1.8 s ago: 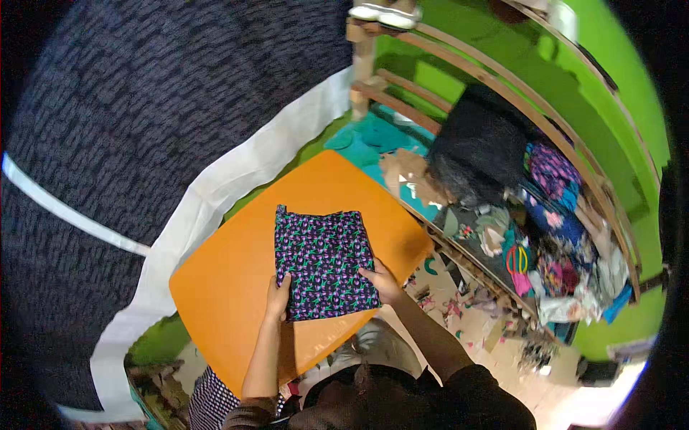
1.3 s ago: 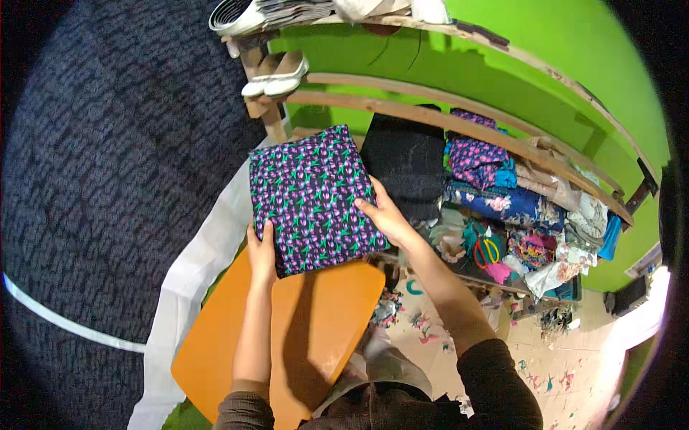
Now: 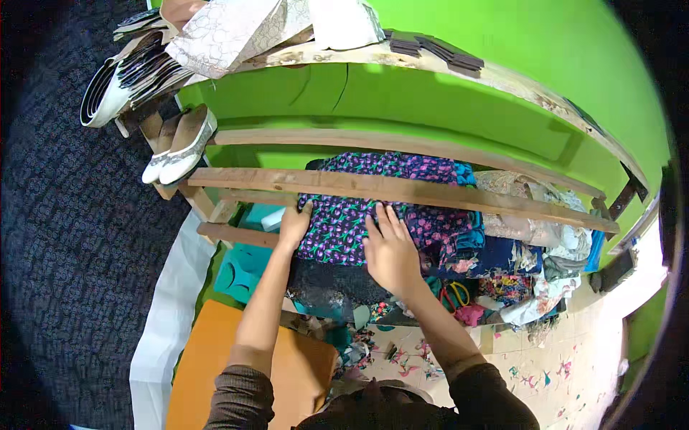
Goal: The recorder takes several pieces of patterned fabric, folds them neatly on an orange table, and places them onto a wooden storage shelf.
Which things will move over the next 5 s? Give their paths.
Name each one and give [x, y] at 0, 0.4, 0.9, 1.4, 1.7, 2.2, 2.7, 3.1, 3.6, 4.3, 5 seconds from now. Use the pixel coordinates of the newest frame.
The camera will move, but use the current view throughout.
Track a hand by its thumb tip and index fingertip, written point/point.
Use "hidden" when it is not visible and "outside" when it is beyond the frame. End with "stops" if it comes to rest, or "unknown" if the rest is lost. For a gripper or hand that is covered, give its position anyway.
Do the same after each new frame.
purple and green floral fabric: [347, 215] [347, 214] [341, 216] [342, 216] [377, 162] stops
navy fabric with pink flowers: [434, 210] [434, 210] [434, 210] [428, 213] [435, 208] [435, 213] [456, 171] stops
left hand: [309, 201]/[302, 197] [312, 205]/[299, 199] [348, 219]/[338, 197] [350, 227]/[337, 207] [377, 223]/[364, 201] [383, 220]/[371, 201] [354, 241]/[346, 222] [306, 326]/[291, 310] outside outside outside
right hand: [372, 235]/[375, 213] [351, 210]/[364, 192] [359, 219]/[368, 196] [394, 215]/[399, 192] [407, 203]/[414, 184] [425, 206]/[442, 191] [370, 252]/[381, 229] [320, 313]/[321, 288] outside outside outside

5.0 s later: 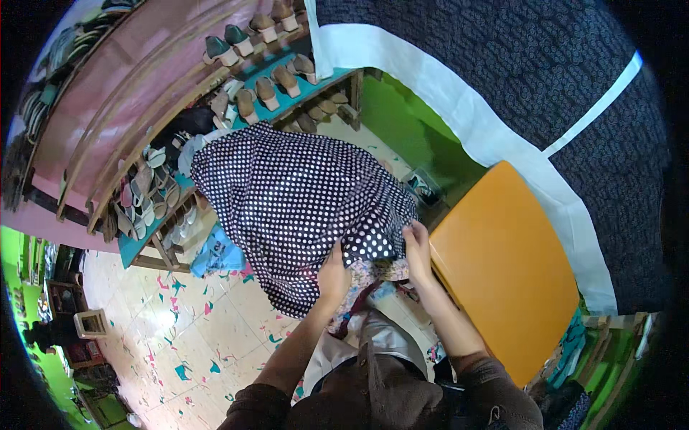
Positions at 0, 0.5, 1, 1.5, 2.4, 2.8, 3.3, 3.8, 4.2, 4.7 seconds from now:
black and white polka dot fabric: [301, 204] [294, 213] [348, 288] [404, 340] outside outside [460, 428] [446, 409] [435, 401] [447, 384]
left hand: [350, 269]/[342, 241] [342, 311]/[336, 282] [329, 359]/[339, 344] [380, 385]/[375, 359] [396, 384]/[397, 352] [423, 423]/[451, 407] outside/[444, 429] [434, 413]/[440, 410] outside [423, 414]/[429, 407]
right hand: [406, 231]/[407, 227] [347, 273]/[348, 270] [414, 402]/[424, 378] outside unknown

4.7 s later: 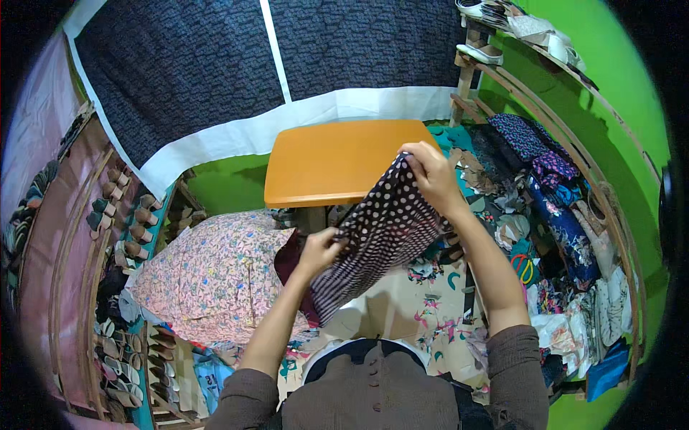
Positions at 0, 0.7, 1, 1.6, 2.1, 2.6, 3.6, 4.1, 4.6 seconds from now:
black and white polka dot fabric: [379, 236] [419, 225] [396, 235] [364, 231] [361, 193] [366, 145] [370, 166] [375, 164] [363, 133]
left hand: [349, 239]/[346, 233] [313, 247]/[317, 237] [266, 201]/[266, 194] [250, 207]/[240, 200] [250, 165]/[243, 161] [275, 128]/[269, 125] [355, 156]/[349, 146] [357, 134]/[354, 136] [333, 60]/[335, 66]
right hand: [415, 159]/[409, 150] [503, 132]/[505, 125] [511, 172]/[517, 169] [490, 170]/[490, 165] [473, 132]/[483, 135] [429, 102]/[437, 99] [384, 156]/[387, 150] [388, 178]/[389, 174] [390, 171]/[399, 164]

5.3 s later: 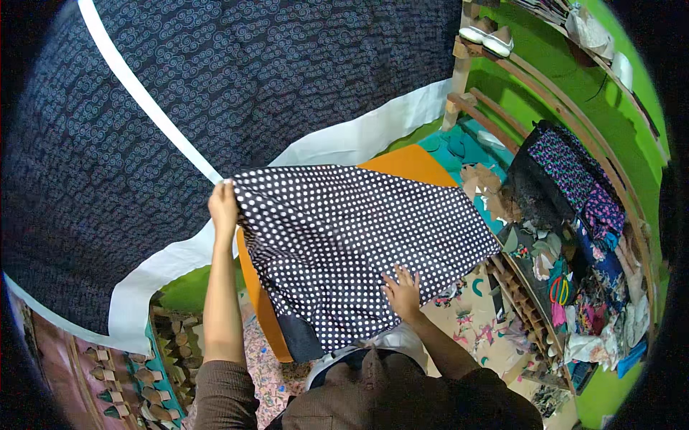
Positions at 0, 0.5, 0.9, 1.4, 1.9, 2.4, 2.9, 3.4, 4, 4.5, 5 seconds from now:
black and white polka dot fabric: [350, 247] [355, 276] [365, 284] [385, 286] [402, 277] [427, 348] [450, 428] outside outside outside outside
left hand: [229, 180]/[231, 185] [304, 232]/[300, 231] [302, 266]/[294, 264] [315, 284]/[310, 279] [379, 331]/[373, 331] [390, 417]/[389, 416] outside outside outside outside outside
right hand: [384, 288]/[386, 274] [344, 228]/[328, 201] [334, 271]/[314, 259] [393, 259]/[381, 247] [420, 228]/[419, 227] [472, 296]/[465, 287] [549, 370]/[552, 373] [572, 319]/[570, 313] [587, 362]/[590, 365] outside outside

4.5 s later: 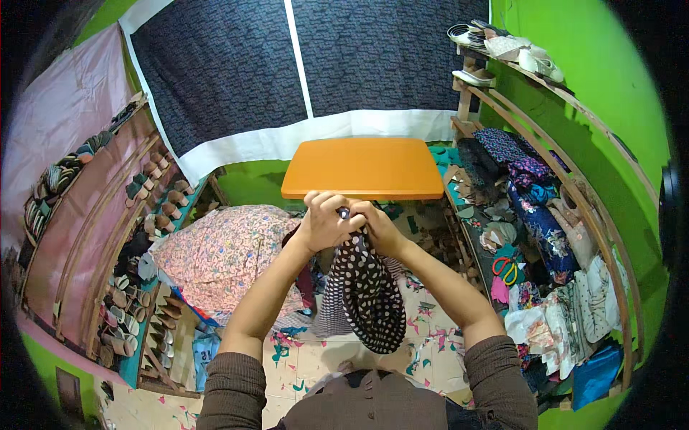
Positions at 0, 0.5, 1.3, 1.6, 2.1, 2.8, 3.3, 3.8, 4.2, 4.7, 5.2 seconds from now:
black and white polka dot fabric: [364, 288] [358, 270] [366, 265] [365, 270] [361, 229] [355, 163] [361, 141] [366, 171] [368, 177] [368, 175] [372, 184]
left hand: [353, 226]/[355, 223] [339, 293]/[341, 280] [310, 285]/[310, 280] [309, 273]/[306, 267] [306, 191]/[307, 186] [297, 128]/[296, 126] [305, 106]/[305, 107] [361, 176]/[358, 167] [330, 195]/[320, 188] [337, 212]/[324, 203] [342, 230]/[334, 229]
right hand: [356, 219]/[350, 211] [367, 211]/[361, 207] [378, 223]/[372, 218] [393, 219]/[387, 213] [415, 211]/[414, 194] [414, 166]/[410, 162] [397, 93]/[397, 93] [369, 170]/[370, 163] [413, 183]/[419, 177] [423, 199]/[430, 191] [428, 209]/[430, 200]

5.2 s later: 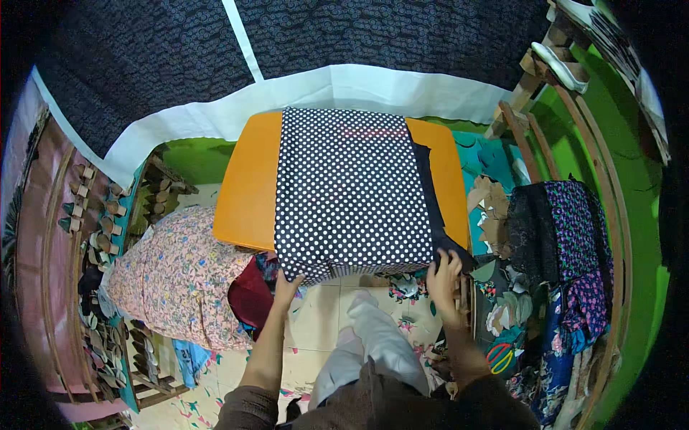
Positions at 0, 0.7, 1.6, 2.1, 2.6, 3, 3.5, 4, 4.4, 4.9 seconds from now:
black and white polka dot fabric: [353, 202] [367, 230] [355, 185] [349, 151] [349, 165] [347, 161] [349, 158] [337, 200] [328, 179] [342, 186]
left hand: [303, 273]/[293, 264] [322, 305]/[320, 293] [289, 225]/[290, 210] [262, 120]/[248, 118] [313, 220]/[304, 200] [288, 231]/[269, 215] [290, 222]/[297, 205] [237, 248]/[256, 241] [254, 152]/[260, 145] [308, 203]/[309, 185]
right hand: [433, 262]/[440, 249] [352, 316]/[344, 297] [440, 243]/[436, 230] [427, 111]/[427, 98] [381, 192]/[378, 177] [380, 226]/[372, 202] [412, 202]/[404, 193] [407, 252]/[401, 245] [402, 156]/[401, 151] [371, 195]/[377, 181]

